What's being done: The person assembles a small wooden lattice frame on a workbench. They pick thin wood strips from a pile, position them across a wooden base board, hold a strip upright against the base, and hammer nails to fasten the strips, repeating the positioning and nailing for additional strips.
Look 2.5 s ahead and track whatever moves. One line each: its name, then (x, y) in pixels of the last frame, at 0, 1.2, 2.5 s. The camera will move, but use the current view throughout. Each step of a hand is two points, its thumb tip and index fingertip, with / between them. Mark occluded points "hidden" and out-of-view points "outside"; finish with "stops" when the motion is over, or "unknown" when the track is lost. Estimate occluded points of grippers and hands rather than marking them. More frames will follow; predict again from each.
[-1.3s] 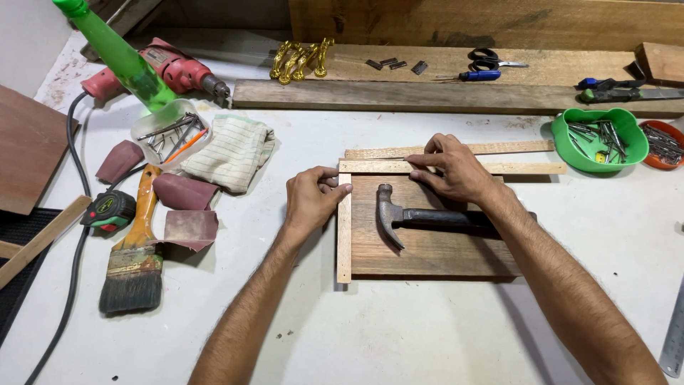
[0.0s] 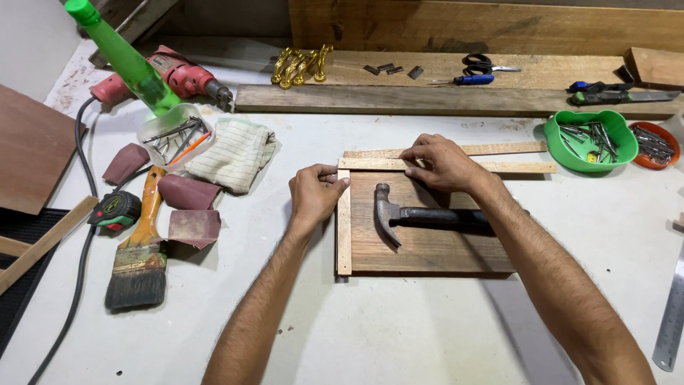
claw hammer with black handle: (430, 217) (407, 170) (401, 176)
small nail: hidden (325, 144) (343, 160)
left hand: (344, 182)/(335, 176) (323, 148)/(322, 145) (340, 163)/(340, 160)
right hand: (406, 172)/(401, 159) (395, 172)/(386, 152) (391, 178)/(383, 154)

